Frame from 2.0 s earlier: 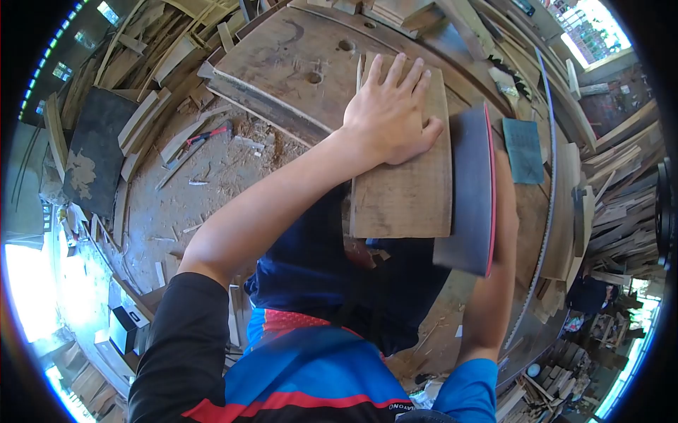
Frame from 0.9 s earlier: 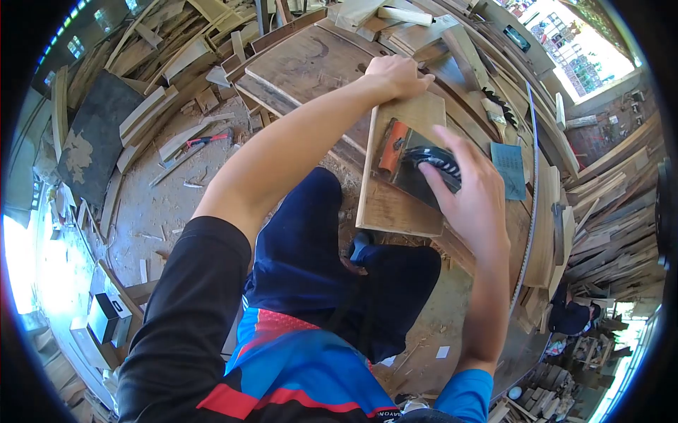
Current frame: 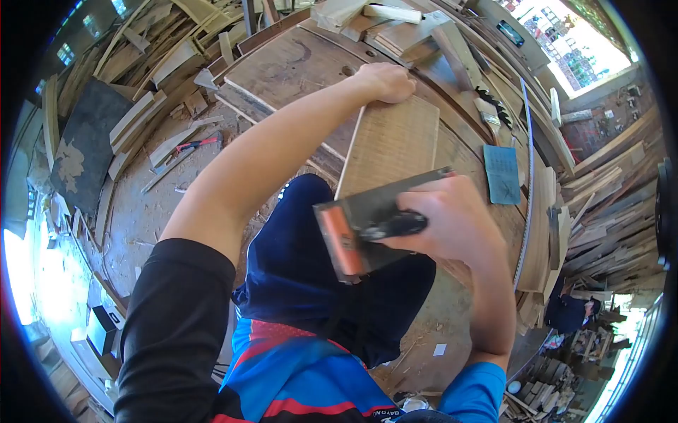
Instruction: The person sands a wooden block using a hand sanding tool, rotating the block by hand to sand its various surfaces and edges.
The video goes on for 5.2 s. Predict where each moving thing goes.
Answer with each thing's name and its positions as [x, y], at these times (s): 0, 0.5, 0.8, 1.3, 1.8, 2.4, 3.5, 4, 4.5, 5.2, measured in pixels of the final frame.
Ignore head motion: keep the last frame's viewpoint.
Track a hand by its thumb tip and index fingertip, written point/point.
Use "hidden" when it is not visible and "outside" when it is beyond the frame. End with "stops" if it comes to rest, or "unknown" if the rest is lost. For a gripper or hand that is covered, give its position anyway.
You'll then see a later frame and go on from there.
rectangular wooden block: [390, 161] [385, 166] [384, 163] [382, 163] [389, 163] [387, 167] [385, 170] [388, 167] [388, 173] [388, 176]
black hand sander with orange clamps: [387, 222] [415, 185] [402, 212] [403, 178] [371, 229] [376, 190] [400, 167] [372, 223] [414, 162] [403, 109]
left hand: [417, 84]/[401, 77] [416, 86]/[399, 80] [417, 85]/[400, 76] [420, 85]/[402, 76] [416, 87]/[401, 78] [419, 89]/[402, 80] [427, 85]/[406, 83] [428, 84]/[406, 82] [350, 67]/[340, 67] [360, 230]/[360, 207]
right hand: [388, 233]/[415, 216] [401, 208]/[424, 201] [396, 219]/[425, 211] [396, 195]/[422, 187] [385, 225]/[409, 209] [371, 208]/[401, 200] [383, 183]/[415, 178] [378, 224]/[408, 210] [405, 160]/[438, 162] [387, 94]/[414, 107]

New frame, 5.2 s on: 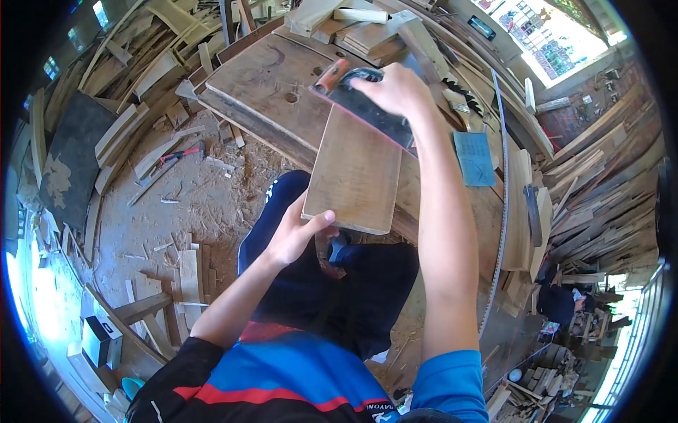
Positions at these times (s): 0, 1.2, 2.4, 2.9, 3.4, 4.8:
black hand sander with orange clamps: [369, 100] [364, 94] [368, 123] [369, 122] [359, 122] [364, 116]
left hand: [333, 212]/[334, 194] [335, 216]/[340, 211] [335, 216]/[339, 212] [335, 216]/[340, 203] stops
right hand: [352, 88]/[380, 98] [348, 76]/[380, 86] [355, 105]/[387, 118] [355, 107]/[388, 121] [346, 114]/[378, 126] [352, 105]/[379, 118]

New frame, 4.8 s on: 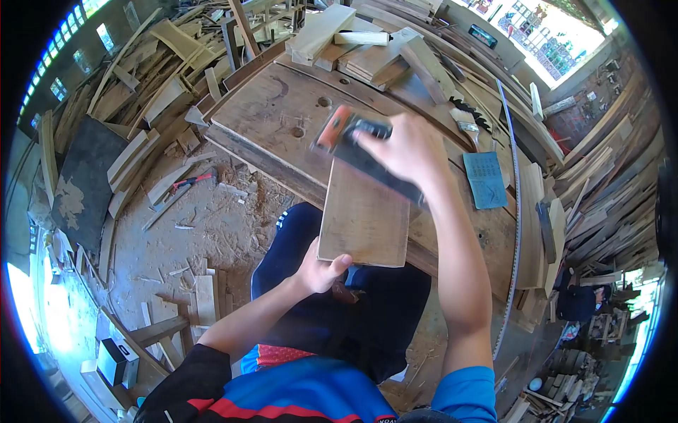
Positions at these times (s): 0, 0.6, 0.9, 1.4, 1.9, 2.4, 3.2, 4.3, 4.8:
rectangular wooden block: [367, 197] [372, 187] [369, 192] [370, 183] [368, 188] [371, 180] [372, 182] [372, 182] [365, 191]
black hand sander with orange clamps: [371, 151] [379, 136] [373, 150] [391, 135] [383, 142] [364, 172] [394, 129] [392, 127] [381, 144]
left hand: [350, 256]/[352, 239] [356, 244]/[361, 238] [351, 241]/[354, 236] [346, 233]/[354, 230] [343, 235]/[352, 231] [343, 235]/[351, 227] outside/[412, 420] [411, 335]/[413, 336] [358, 247]/[355, 232]
right hand: [358, 141]/[387, 151] [367, 119]/[392, 132] [362, 137]/[388, 149] [376, 116]/[405, 127] [372, 127]/[398, 136] [353, 160]/[382, 165] [384, 113]/[404, 119] [385, 112]/[406, 120] [373, 128]/[397, 137]

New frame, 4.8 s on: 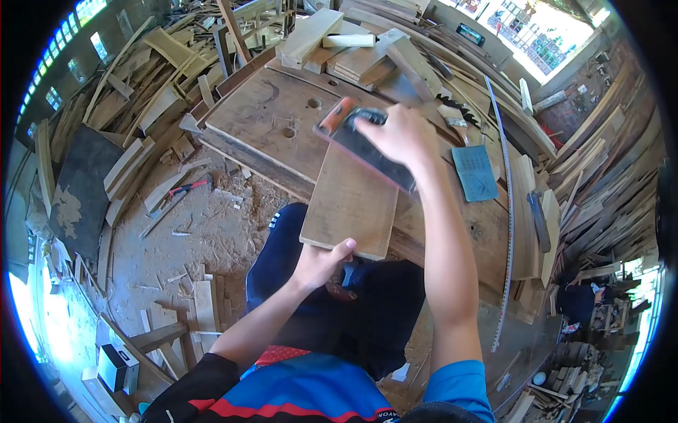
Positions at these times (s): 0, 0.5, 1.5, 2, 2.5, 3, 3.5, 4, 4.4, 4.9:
black hand sander with orange clamps: [369, 141] [374, 134] [353, 175] [353, 177] [379, 165] [390, 147] [383, 155] [350, 188] [358, 183] [357, 182]
left hand: [350, 240]/[347, 227] [354, 236]/[349, 230] [346, 232]/[344, 222] [350, 236]/[345, 227] [347, 233]/[344, 222] [348, 233]/[343, 224] [347, 235]/[344, 226] [340, 242]/[343, 236] [330, 248]/[344, 243] [323, 246]/[343, 234]
right hand: [360, 125]/[384, 134] [361, 123]/[386, 131] [345, 162]/[369, 160] [344, 161]/[365, 153] [365, 156]/[393, 160] [371, 144]/[395, 151] [365, 143]/[392, 151] [340, 175]/[365, 170] [349, 175]/[372, 172] [343, 165]/[373, 170]

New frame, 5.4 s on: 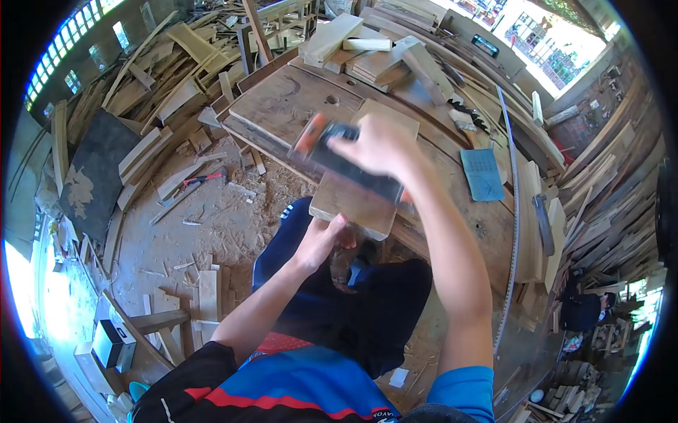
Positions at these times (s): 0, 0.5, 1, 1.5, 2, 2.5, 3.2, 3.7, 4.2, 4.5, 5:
black hand sander with orange clamps: [350, 159] [378, 135] [387, 129] [387, 137] [374, 140] [363, 154] [401, 128] [381, 138] [355, 163] [383, 133] [374, 138]
right hand: [336, 144]/[361, 148] [367, 121]/[388, 130] [371, 115]/[394, 126] [371, 124]/[397, 137] [362, 129]/[390, 141] [351, 140]/[384, 149] [382, 113]/[410, 128] [362, 126]/[393, 140] [341, 153]/[375, 156] [367, 115]/[396, 130] [357, 122]/[388, 135]

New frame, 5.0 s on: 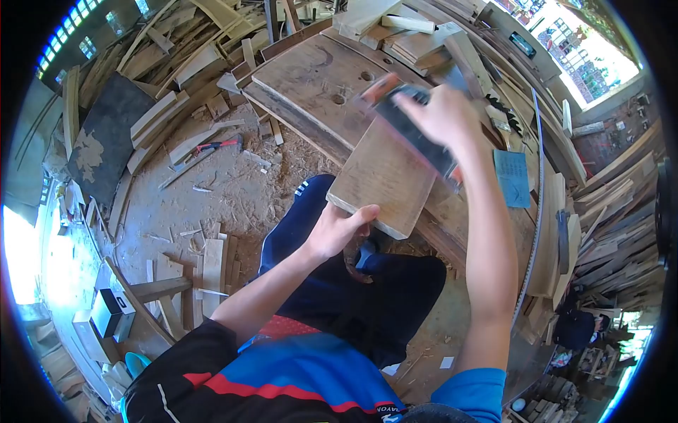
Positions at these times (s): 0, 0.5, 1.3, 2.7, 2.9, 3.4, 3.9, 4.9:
rectangular wooden block: [390, 169] [394, 158] [411, 194] [433, 165] [430, 166] [421, 169] [412, 172] [429, 159]
black hand sander with orange clamps: [413, 125] [471, 159] [449, 151] [482, 125] [432, 166] [441, 161] [455, 149] [498, 116]
left hand: [376, 207]/[372, 194] [379, 215]/[367, 176] [412, 216]/[417, 169] [408, 199]/[418, 164] [407, 201]/[414, 161] [413, 206]/[415, 175] [414, 203]/[421, 163] [413, 203]/[428, 152]
right hand: [397, 105]/[427, 124] [475, 128]/[483, 150] [446, 137]/[478, 145] [478, 100]/[486, 115] [439, 138]/[469, 147] [453, 126]/[476, 138] [464, 113]/[483, 126] [503, 92]/[512, 111]

